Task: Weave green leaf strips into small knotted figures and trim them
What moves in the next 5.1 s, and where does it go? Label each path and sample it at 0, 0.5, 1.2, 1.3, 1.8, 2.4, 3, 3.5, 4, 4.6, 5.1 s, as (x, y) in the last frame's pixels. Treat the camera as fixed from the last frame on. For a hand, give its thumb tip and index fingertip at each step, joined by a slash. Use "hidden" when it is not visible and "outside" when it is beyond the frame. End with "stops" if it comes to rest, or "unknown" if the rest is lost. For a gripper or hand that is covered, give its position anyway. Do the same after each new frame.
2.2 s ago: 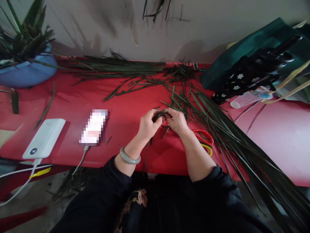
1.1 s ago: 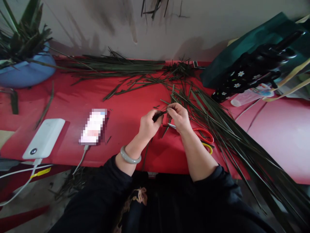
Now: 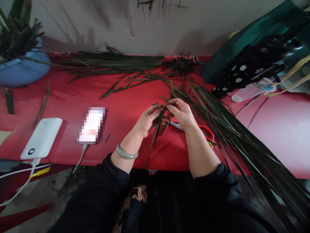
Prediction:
knotted green leaf figure: (162, 111) (163, 111) (156, 109) (155, 109) (155, 110) (162, 106) (163, 107) (166, 110) (164, 108) (162, 110) (160, 107)
left hand: (162, 110)/(162, 108) (165, 113)/(163, 109) (157, 108)/(157, 107) (155, 106)/(155, 106) (155, 105)/(155, 106) (161, 110)/(161, 112) (163, 111)/(164, 112) (168, 116)/(163, 115) (162, 111)/(160, 115) (164, 113)/(160, 105) (160, 109)/(162, 109)
right hand: (167, 106)/(168, 105) (167, 106)/(170, 105) (165, 106)/(165, 105) (159, 112)/(159, 111) (166, 109)/(162, 109) (170, 107)/(166, 106) (162, 108)/(161, 108) (167, 104)/(168, 105) (165, 105)/(165, 106) (160, 114)/(158, 114) (167, 104)/(165, 104)

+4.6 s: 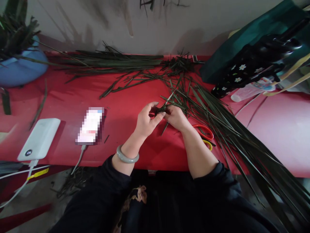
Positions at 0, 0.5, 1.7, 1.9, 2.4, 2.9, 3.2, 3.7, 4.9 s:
knotted green leaf figure: (161, 110) (159, 107) (156, 108) (158, 111) (159, 110) (157, 110) (158, 110) (167, 112) (168, 115)
left hand: (164, 113)/(159, 105) (159, 109)/(161, 109) (156, 110)/(155, 108) (160, 113)/(159, 111) (161, 110)/(160, 110) (159, 108)/(156, 107) (160, 108)/(158, 108) (166, 115)/(164, 115) (169, 120)/(164, 117)
right hand: (159, 114)/(158, 114) (166, 104)/(164, 104) (162, 106)/(161, 112) (162, 107)/(163, 109) (168, 101)/(167, 107) (162, 113)/(158, 112) (166, 108)/(162, 106) (169, 105)/(168, 102) (169, 111)/(167, 108)

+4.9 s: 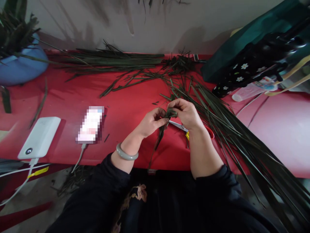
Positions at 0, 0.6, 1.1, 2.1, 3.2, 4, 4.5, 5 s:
knotted green leaf figure: (169, 115) (168, 112) (167, 110) (164, 109) (162, 110) (155, 107) (156, 110) (160, 108)
left hand: (170, 119)/(165, 117) (167, 115)/(164, 113) (164, 113)/(165, 111) (162, 112)/(165, 110) (163, 112)/(166, 110) (155, 103)/(154, 103) (158, 105)/(156, 104) (162, 109)/(162, 107)
right hand: (170, 110)/(168, 107) (172, 104)/(174, 103) (171, 104)/(172, 103) (168, 107)/(164, 106) (166, 108)/(167, 107) (166, 105)/(162, 99) (160, 112)/(157, 113) (161, 109)/(161, 110)

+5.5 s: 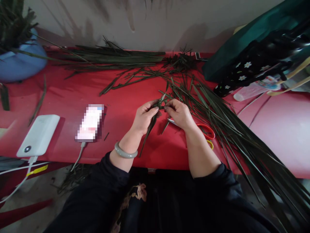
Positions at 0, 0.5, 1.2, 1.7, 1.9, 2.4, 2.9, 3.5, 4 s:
knotted green leaf figure: (159, 106) (159, 106) (163, 104) (166, 103) (166, 103) (163, 104) (160, 107) (158, 108) (157, 105)
left hand: (158, 109)/(160, 102) (159, 109)/(159, 103) (161, 110)/(160, 102) (166, 113)/(164, 109) (167, 114)/(164, 109) (162, 107)/(161, 107) (162, 108)/(160, 103) (161, 106)/(160, 106) (161, 107)/(158, 104)
right hand: (165, 108)/(164, 108) (162, 110)/(161, 107) (167, 105)/(167, 105) (169, 101)/(170, 101) (168, 101)/(169, 101) (164, 108)/(164, 108) (163, 111)/(161, 108) (163, 109)/(160, 110) (164, 108)/(160, 106)

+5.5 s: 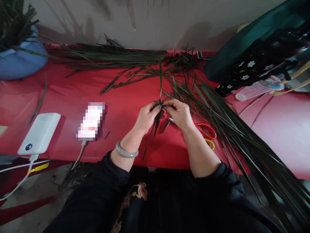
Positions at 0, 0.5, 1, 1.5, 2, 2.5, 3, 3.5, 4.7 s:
knotted green leaf figure: (160, 106) (160, 107) (162, 108) (162, 107) (158, 106) (153, 114) (152, 132) (158, 139) (167, 159)
left hand: (163, 105)/(163, 107) (162, 105)/(160, 104) (162, 107)/(165, 110) (164, 109)/(164, 110) (158, 105)/(159, 106) (153, 115)/(155, 120) (149, 139)/(153, 139) (152, 151)/(156, 152) (166, 176)/(169, 162)
right hand: (165, 107)/(161, 106) (165, 108)/(161, 107) (165, 107)/(162, 107) (165, 106)/(163, 106) (160, 111)/(157, 109) (160, 124)/(158, 123) (161, 138)/(157, 135) (166, 145)/(160, 130) (167, 154)/(160, 141)

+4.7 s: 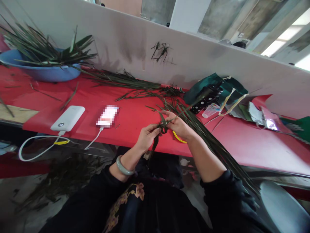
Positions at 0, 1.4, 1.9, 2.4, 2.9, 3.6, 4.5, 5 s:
knotted green leaf figure: (163, 126) (155, 122) (154, 122) (155, 123) (155, 125) (153, 121) (152, 112) (151, 114)
left hand: (163, 129)/(163, 128) (154, 125)/(154, 123) (153, 125)/(156, 123) (156, 124)/(158, 129) (157, 126)/(158, 131) (155, 123)/(155, 127) (153, 114)/(154, 117) (152, 117)/(153, 119)
right hand: (163, 124)/(160, 119) (158, 124)/(158, 122) (158, 126)/(157, 121) (159, 123)/(156, 116) (158, 124)/(155, 114) (156, 120)/(153, 120) (154, 111)/(150, 111) (153, 113)/(152, 113)

